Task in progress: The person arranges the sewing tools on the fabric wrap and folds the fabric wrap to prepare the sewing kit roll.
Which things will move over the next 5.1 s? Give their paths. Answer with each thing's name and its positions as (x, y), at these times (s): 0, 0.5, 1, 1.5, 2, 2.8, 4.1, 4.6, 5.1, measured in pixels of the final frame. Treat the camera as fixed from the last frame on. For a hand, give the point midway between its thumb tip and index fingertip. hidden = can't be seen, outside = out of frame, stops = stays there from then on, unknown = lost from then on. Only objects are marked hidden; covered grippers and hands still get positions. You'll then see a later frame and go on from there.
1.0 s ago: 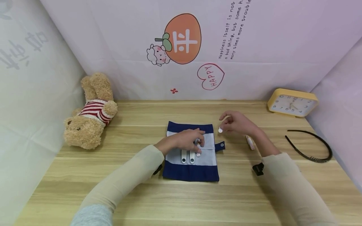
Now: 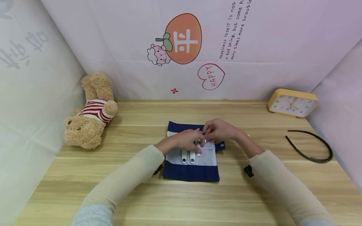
small white round needle threader: (205, 141) (204, 143) (204, 146) stops
small pink sewing tool with metal tip: (250, 140) (250, 140) (250, 140) (250, 140) (250, 140) hidden (251, 142) (251, 140) (243, 135)
right hand: (208, 135) (208, 140) (207, 142) (207, 145) (207, 145) (212, 141) (248, 134) (249, 137) (243, 128)

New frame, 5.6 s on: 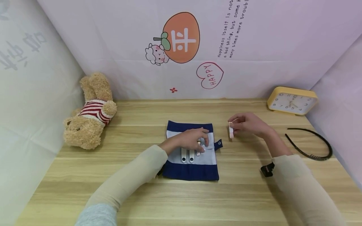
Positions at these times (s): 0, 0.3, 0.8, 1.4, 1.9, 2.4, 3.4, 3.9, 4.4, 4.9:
small pink sewing tool with metal tip: (231, 131) (224, 130) (214, 134) (209, 140) (209, 149) stops
left hand: (209, 150) (209, 150) (209, 149) (209, 149) (209, 150) (209, 150) (182, 122) (173, 122) (172, 123) (171, 125)
right hand: (233, 124) (227, 124) (218, 129) (213, 135) (211, 141) (211, 143) (224, 142) (224, 162) (221, 176) (225, 173)

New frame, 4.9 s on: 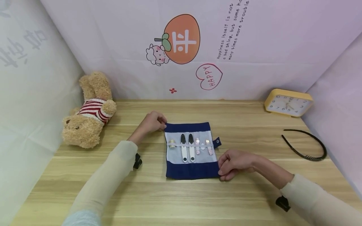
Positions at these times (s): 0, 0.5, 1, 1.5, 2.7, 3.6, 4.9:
navy and gray fabric wrap: (191, 150) (191, 148) (192, 146) (191, 143) (186, 138) (188, 137) (188, 133)
left hand: (170, 125) (167, 130) (165, 134) (164, 138) (164, 137) (168, 137) (171, 141)
right hand: (224, 173) (228, 162) (229, 150) (228, 140) (222, 122) (214, 124) (210, 140)

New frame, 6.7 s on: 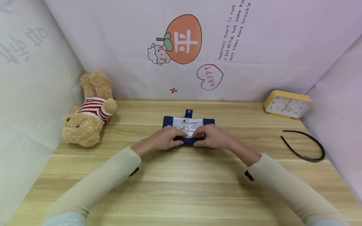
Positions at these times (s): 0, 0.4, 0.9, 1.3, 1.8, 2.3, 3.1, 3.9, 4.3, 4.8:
navy and gray fabric wrap: (189, 132) (190, 131) (190, 131) (190, 129) (190, 128) (190, 128) (189, 126) stops
left hand: (190, 140) (189, 140) (189, 139) (190, 136) (190, 133) (190, 132) (190, 128) (189, 124) stops
right hand: (197, 142) (193, 143) (193, 140) (193, 136) (191, 132) (192, 130) (193, 124) (193, 115) (194, 109) (193, 110)

